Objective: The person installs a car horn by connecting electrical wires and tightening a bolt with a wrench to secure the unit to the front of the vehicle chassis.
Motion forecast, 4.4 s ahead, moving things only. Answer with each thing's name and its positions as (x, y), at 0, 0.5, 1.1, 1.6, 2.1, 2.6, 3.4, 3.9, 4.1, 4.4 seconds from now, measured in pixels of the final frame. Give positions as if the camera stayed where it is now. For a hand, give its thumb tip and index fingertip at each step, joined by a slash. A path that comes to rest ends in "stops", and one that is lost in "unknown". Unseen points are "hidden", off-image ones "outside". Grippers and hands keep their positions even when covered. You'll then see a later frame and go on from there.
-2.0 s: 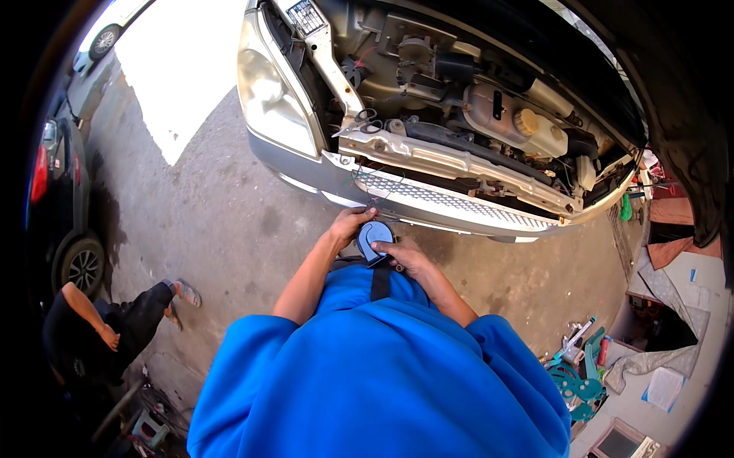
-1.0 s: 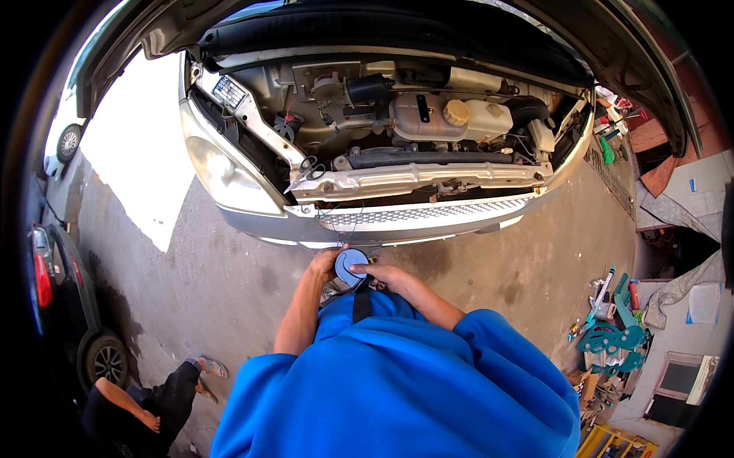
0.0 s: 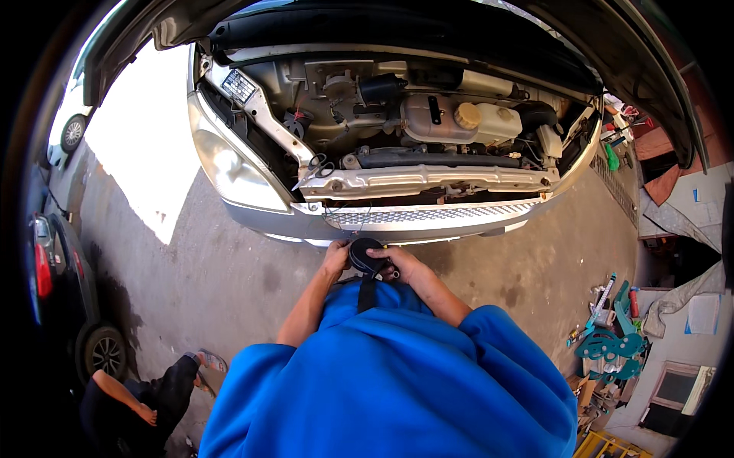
black snail car horn: (367, 254) (371, 254) (406, 241) (457, 173) (457, 162) stops
short wire with metal terminals: (346, 244) (351, 243) (346, 249) (342, 251) (336, 257) (337, 257) (331, 268) stops
yellow and black hand tool: hidden hidden (429, 241) (477, 181) (474, 156) (492, 152) (425, 98) hidden hidden hidden
left hand: (356, 240)/(359, 248) (358, 238)/(362, 246) (352, 252)/(341, 262) (344, 249)/(334, 261) (339, 255)/(330, 270) (340, 255)/(331, 270) (332, 265)/(328, 280) stops
right hand: (370, 251)/(377, 259) (374, 251)/(380, 259) (411, 238)/(413, 242) (457, 171)/(467, 175) (461, 153)/(468, 160) (485, 147)/(491, 149) (411, 112)/(424, 105) (427, 70)/(435, 58) (433, 59)/(430, 44) (435, 65)/(432, 50)

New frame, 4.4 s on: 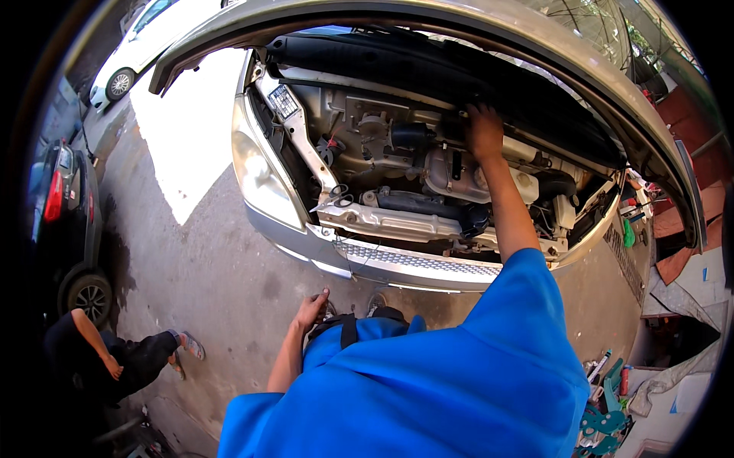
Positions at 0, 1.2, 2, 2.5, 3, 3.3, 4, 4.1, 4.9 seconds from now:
short wire with metal terminals: (327, 291) (324, 274) (349, 292) (351, 293) (340, 301) (345, 301) (393, 349) (415, 375) outside
left hand: (327, 289)/(322, 305) (324, 271)/(333, 282) (344, 290)/(345, 302) (332, 294)/(331, 307) (330, 299)/(336, 311) (340, 301)/(341, 308) (386, 347)/(383, 352) (410, 372)/(406, 375) outside
right hand: (466, 122)/(466, 106) (436, 130)/(443, 116) (355, 292)/(358, 291) (388, 286)/(388, 286) (348, 300)/(351, 296) (349, 301)/(355, 300) (400, 356)/(403, 349) (420, 383)/(425, 377) outside

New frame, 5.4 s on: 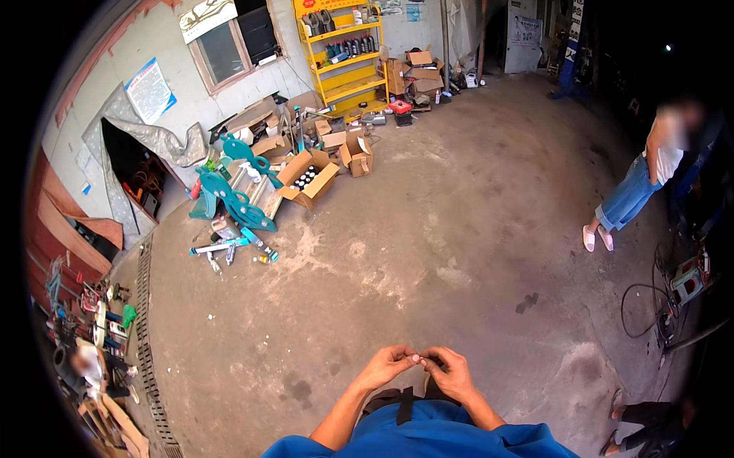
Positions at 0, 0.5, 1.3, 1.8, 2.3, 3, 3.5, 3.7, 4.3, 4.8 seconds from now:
short wire with metal terminals: (419, 358) (438, 206) (447, 97) (398, 74) (385, 63) (344, 23) hidden hidden hidden hidden
left hand: (417, 358)/(417, 362) (438, 206)/(438, 214) (445, 96)/(444, 97) (399, 73)/(398, 76) (385, 61)/(385, 64) (345, 24)/(344, 23) (343, 30)/(341, 29) stops
right hand: (422, 362)/(424, 355) (443, 206)/(443, 203) (449, 99)/(447, 100) (409, 69)/(408, 71) (396, 63)/(395, 65) (358, 25)/(358, 25) (355, 27)/(353, 27) stops

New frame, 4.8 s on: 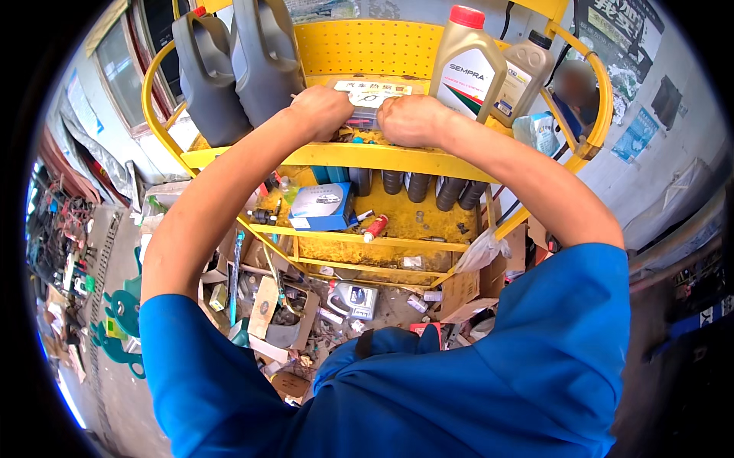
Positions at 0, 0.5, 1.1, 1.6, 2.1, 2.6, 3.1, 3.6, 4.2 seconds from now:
short wire with metal terminals: hidden hidden hidden hidden (345, 75) (335, 54) stops
clear plastic organizer box with label: (370, 101) (367, 103) (373, 103) (354, 109) (358, 110) (355, 108) (359, 110) stops
left hand: (325, 126)/(326, 122) (333, 131)/(330, 112) (334, 124)/(347, 104) (332, 91)/(333, 84) (336, 76)/(335, 71) (328, 53)/(326, 50) (333, 52)/(326, 51) stops
right hand: (392, 129)/(396, 123) (396, 128)/(396, 116) (395, 130)/(396, 119) (387, 110)/(386, 104) (392, 127)/(389, 120) (373, 99)/(371, 100) (365, 97)/(363, 94) (368, 92)/(364, 89) (373, 79)/(372, 76)

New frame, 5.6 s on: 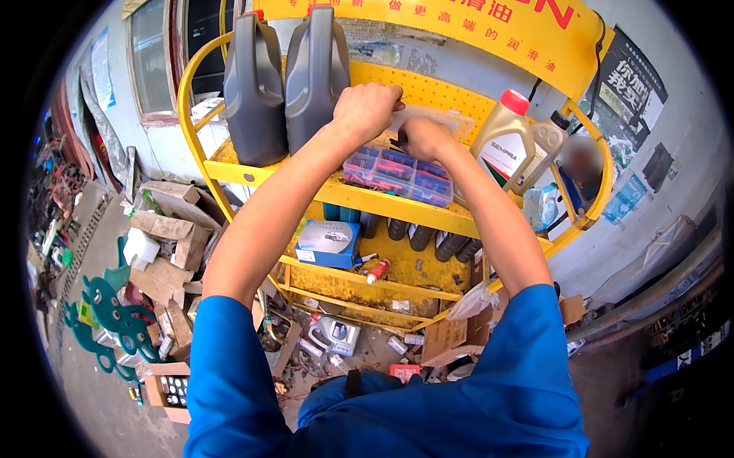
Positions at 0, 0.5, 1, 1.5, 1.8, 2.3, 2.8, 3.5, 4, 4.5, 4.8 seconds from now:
short wire with metal terminals: hidden hidden (363, 160) (376, 153) (379, 150) hidden hidden outside hidden hidden hidden
clear plastic organizer box with label: (400, 167) (384, 164) (400, 166) (402, 162) (402, 161) (400, 163) (400, 163) hidden hidden hidden hidden
black heat-shrink tubing pieces: (401, 139) (401, 174) (455, 193) (436, 175) (433, 176) (448, 177) (314, 392) outside hidden hidden hidden
left hand: (400, 103)/(390, 103) (390, 126)/(384, 118) (360, 176)/(364, 163) (369, 176)/(378, 156) (357, 178)/(378, 157) (303, 152)/(309, 144) (278, 399)/(292, 397) outside unknown
right hand: (411, 147)/(407, 143) (405, 181)/(407, 169) (454, 203)/(459, 199) (434, 184)/(441, 179) (434, 184)/(440, 179) (444, 189)/(451, 182) (317, 397)/(316, 389) outside unknown

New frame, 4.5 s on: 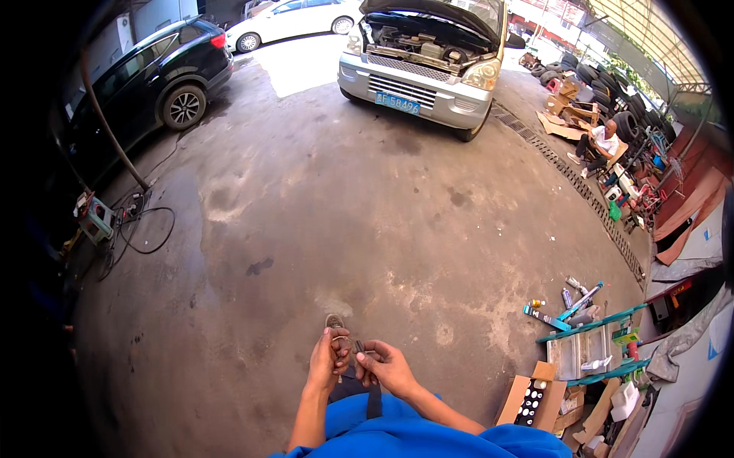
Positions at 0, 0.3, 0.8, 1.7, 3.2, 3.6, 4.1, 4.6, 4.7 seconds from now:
short wire with metal terminals: (341, 339) (315, 183) (302, 96) (313, 39) (333, 24) stops
black heat-shrink tubing pieces: (360, 348) (368, 205) (339, 107) (320, 40) (337, 25) stops
left hand: (325, 326)/(346, 332) (311, 161)/(327, 171) (302, 82)/(312, 91) (310, 39)/(312, 41) (331, 25)/(331, 24) stops
right hand: (360, 351)/(357, 348) (365, 209)/(363, 207) (325, 106)/(322, 109) (321, 39)/(321, 41) (339, 24)/(338, 26) stops

